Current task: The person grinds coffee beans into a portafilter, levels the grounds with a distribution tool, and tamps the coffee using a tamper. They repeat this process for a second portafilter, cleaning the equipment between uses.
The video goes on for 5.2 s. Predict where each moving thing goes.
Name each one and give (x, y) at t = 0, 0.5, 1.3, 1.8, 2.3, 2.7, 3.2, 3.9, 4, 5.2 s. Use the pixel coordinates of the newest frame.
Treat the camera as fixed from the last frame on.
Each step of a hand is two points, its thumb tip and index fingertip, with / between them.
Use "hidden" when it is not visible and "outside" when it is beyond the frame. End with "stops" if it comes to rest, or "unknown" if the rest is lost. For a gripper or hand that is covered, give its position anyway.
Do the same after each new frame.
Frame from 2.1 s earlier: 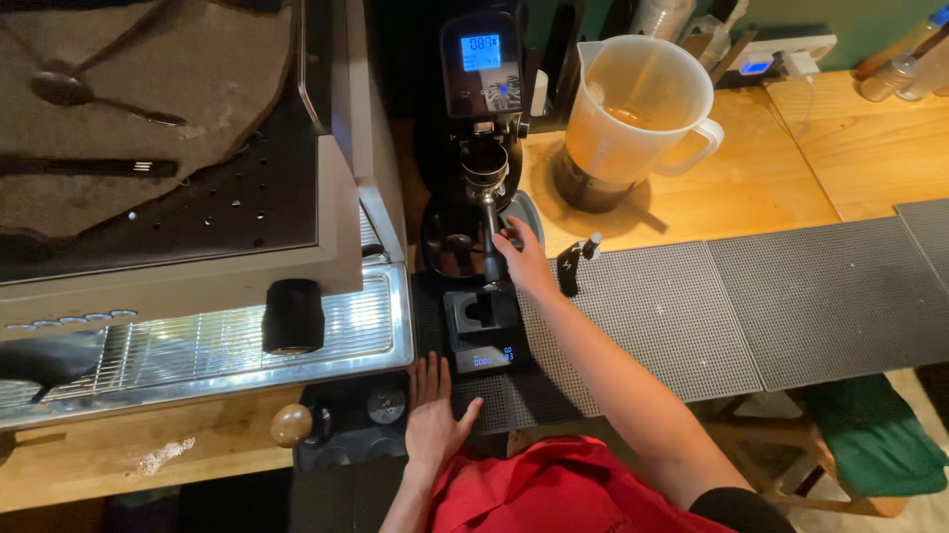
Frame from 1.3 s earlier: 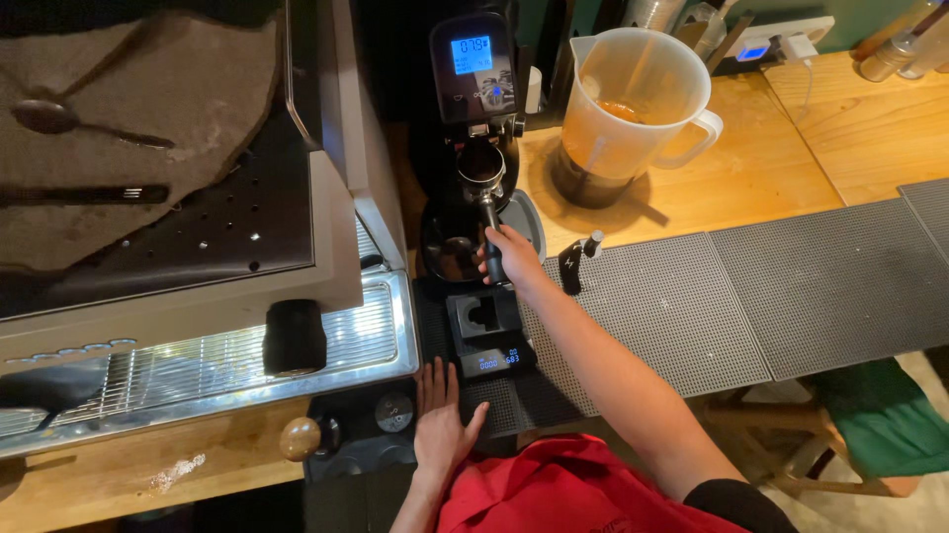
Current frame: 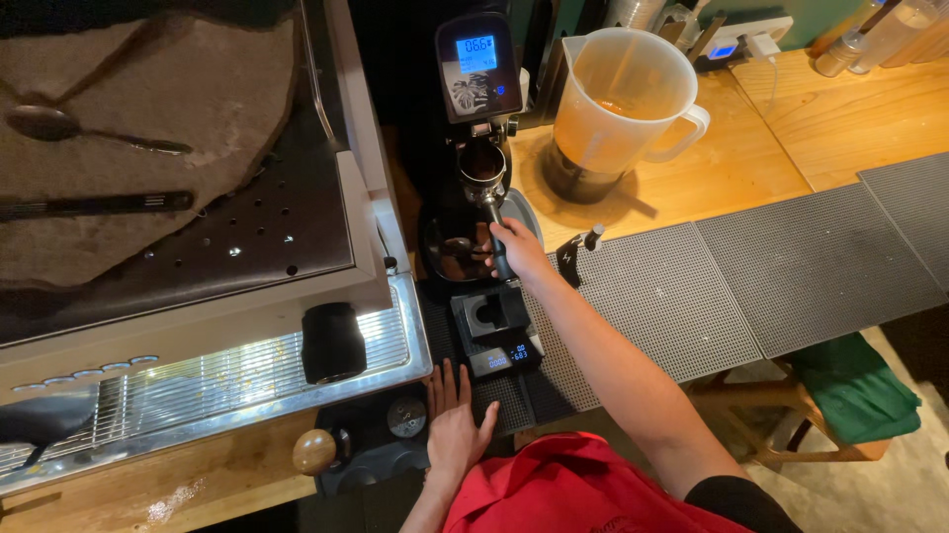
right hand: (493, 225)/(488, 226) (494, 229)/(488, 233) (567, 297)/(555, 293) (560, 339)/(561, 314) stops

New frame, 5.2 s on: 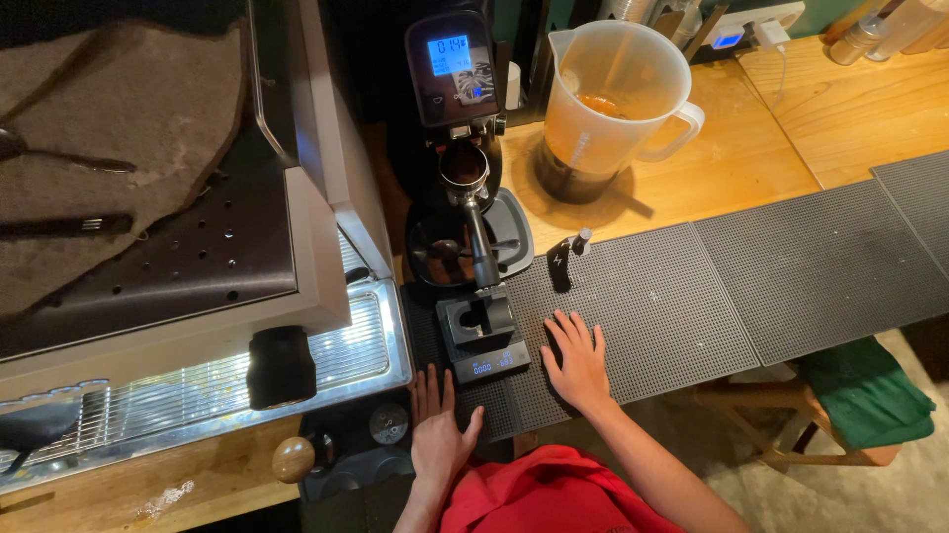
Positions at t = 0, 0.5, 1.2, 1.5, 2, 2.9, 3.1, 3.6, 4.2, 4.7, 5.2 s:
portafilter with black handle: (473, 207) (473, 207) (473, 207) (473, 207) (473, 207) (485, 248) (487, 268) (497, 313) stops
metal dosing ring: (463, 163) (463, 163) (463, 163) (463, 163) (463, 163) (474, 215) (466, 235) (465, 314) stops
right hand: (544, 348)/(547, 322) (545, 348)/(547, 322) (545, 348)/(547, 322) (544, 349)/(547, 322) (540, 318)/(543, 300) (489, 279)/(481, 283) (496, 291)/(489, 300) (515, 314)/(530, 319) (527, 387)/(541, 338) (516, 297)/(522, 275) (490, 239)/(499, 221)

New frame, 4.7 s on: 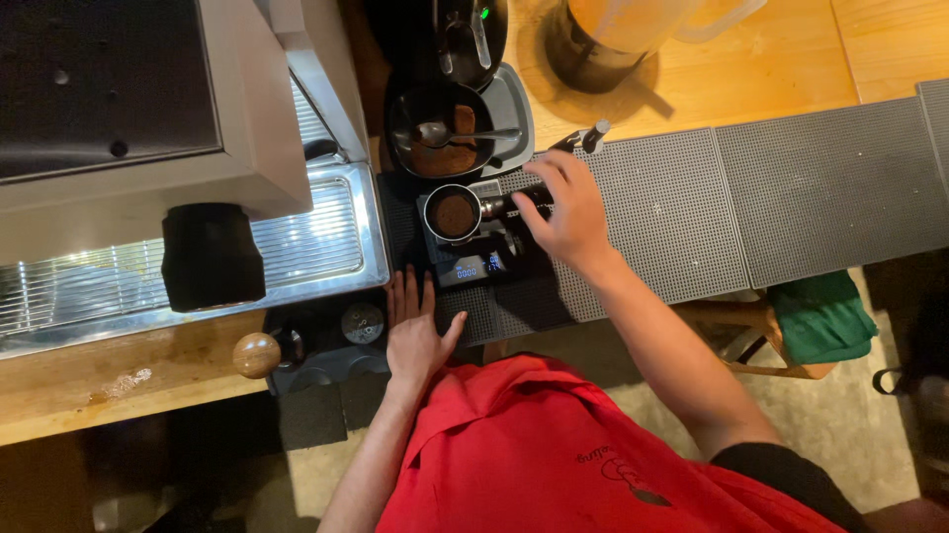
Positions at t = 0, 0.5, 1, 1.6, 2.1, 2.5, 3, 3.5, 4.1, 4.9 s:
metal spoon: (464, 135) (463, 118) (454, 96) (466, 121) (488, 167) (503, 159) (490, 179) (484, 120) (463, 129) (463, 132)
right hand: (513, 191)/(523, 164) (485, 119)/(498, 99) (506, 104)/(487, 90) (508, 103)/(495, 108) (545, 159)/(528, 161) (562, 143)/(544, 140) (541, 168)/(525, 166) (526, 108)/(514, 105) (505, 108)/(492, 108) (498, 127)/(521, 75)

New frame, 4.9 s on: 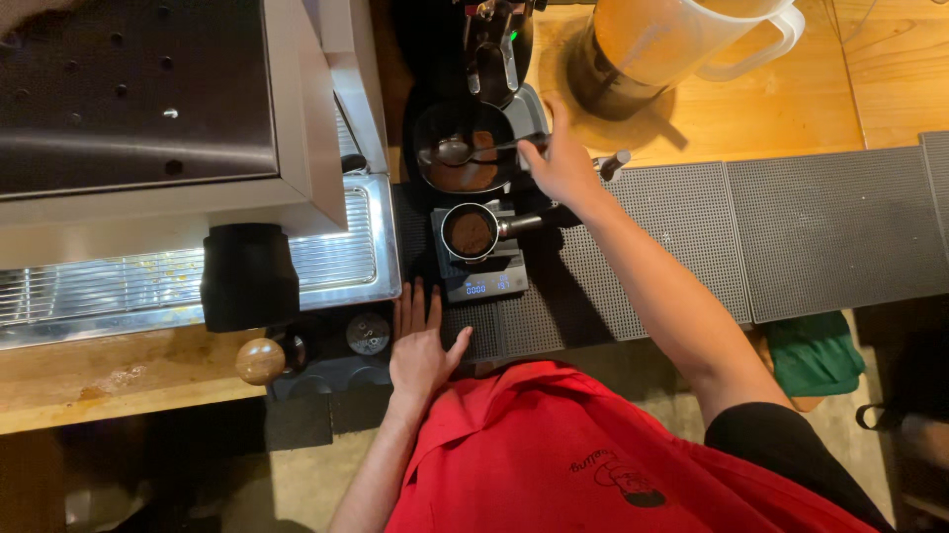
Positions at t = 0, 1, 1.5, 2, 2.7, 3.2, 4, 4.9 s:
portafilter with black handle: (507, 228) (393, 403) (387, 410) (380, 414) (382, 411) (382, 413) (383, 411) (379, 396)
metal dosing ring: (470, 231) (386, 370) (362, 399) (432, 341) stops
round black coffee distribution tool: (368, 333) (368, 333) (368, 333) (368, 333) (347, 387) (361, 381) (378, 349) (365, 339)
left hand: (470, 327)/(436, 287) (322, 421)/(326, 391) (367, 430)/(364, 363) (436, 369)/(443, 310) (350, 416)/(360, 357) (383, 406)/(349, 381) (380, 375)/(396, 341) (382, 429)/(398, 435)
right hand: (520, 145)/(546, 95) (387, 439)/(388, 464) (369, 439)/(370, 459) (370, 454)/(391, 447) (377, 448)/(389, 461) (377, 450)/(386, 468) (381, 443)/(384, 455) (261, 382)/(240, 360)

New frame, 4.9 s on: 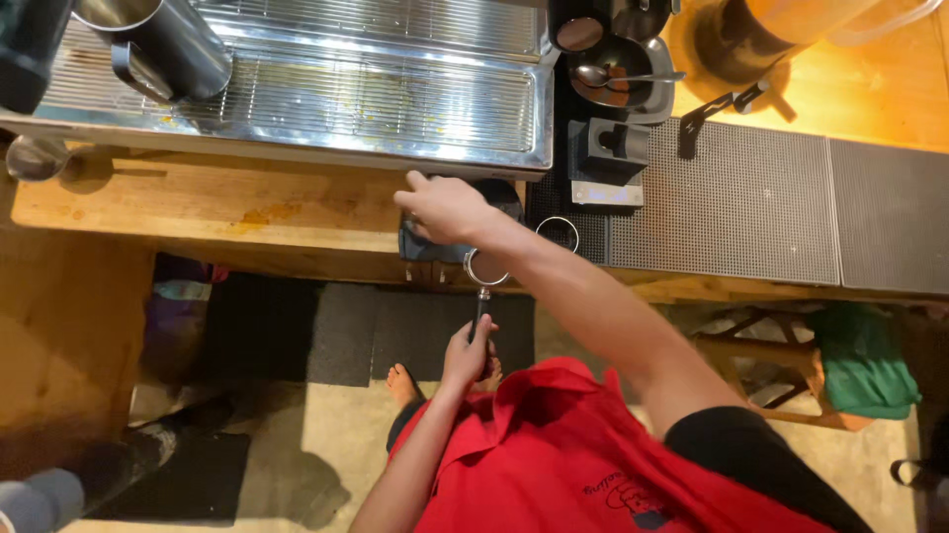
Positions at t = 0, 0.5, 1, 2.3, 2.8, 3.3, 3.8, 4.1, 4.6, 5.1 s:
portafilter with black handle: (483, 293) (482, 294) (483, 290) (509, 292) (390, 222) (281, 61) (299, 60) (290, 66) stops
tamper with wooden handle: (421, 218) (477, 253) (471, 238) (427, 209) stops
stainless steel pitcher: (160, 44) (160, 44) (160, 44) (160, 44) (160, 44) (160, 44) (160, 44) (160, 44) (194, 45) (294, 45)
left hand: (488, 317)/(497, 330) (485, 312)/(495, 329) (482, 315)/(491, 331) (522, 312)/(518, 324) (376, 179)/(352, 144) (249, 137)/(258, 121) (245, 128)/(251, 123) (148, 103)/(124, 89) (207, 83)/(208, 93) (325, 102)/(321, 91)
right hand: (417, 228)/(405, 204) (452, 276)/(483, 250) (423, 243)/(447, 216) (525, 306)/(511, 312) (412, 250)/(419, 267) (287, 39)/(311, 43) (256, 55)/(311, 54) (327, 73)/(337, 68) outside outside

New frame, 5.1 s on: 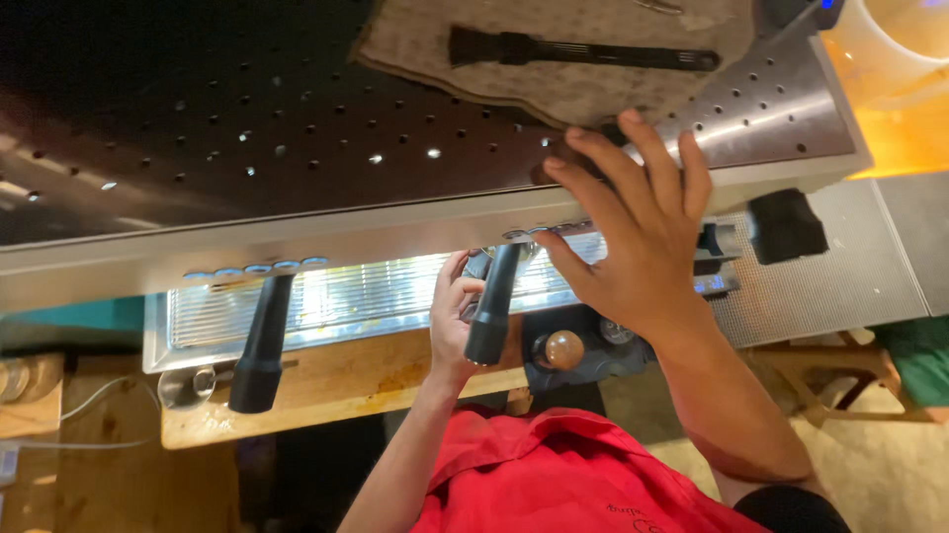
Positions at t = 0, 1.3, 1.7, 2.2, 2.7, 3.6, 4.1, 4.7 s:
stainless steel pitcher: (479, 272) (450, 280) hidden hidden hidden hidden hidden hidden
portafilter with black handle: (264, 341) (279, 339) outside outside outside outside outside outside
left hand: (504, 309)/(495, 297) outside/(241, 520) outside outside outside outside outside outside
right hand: (535, 226)/(551, 170) (284, 364)/(297, 375) outside outside outside outside outside outside

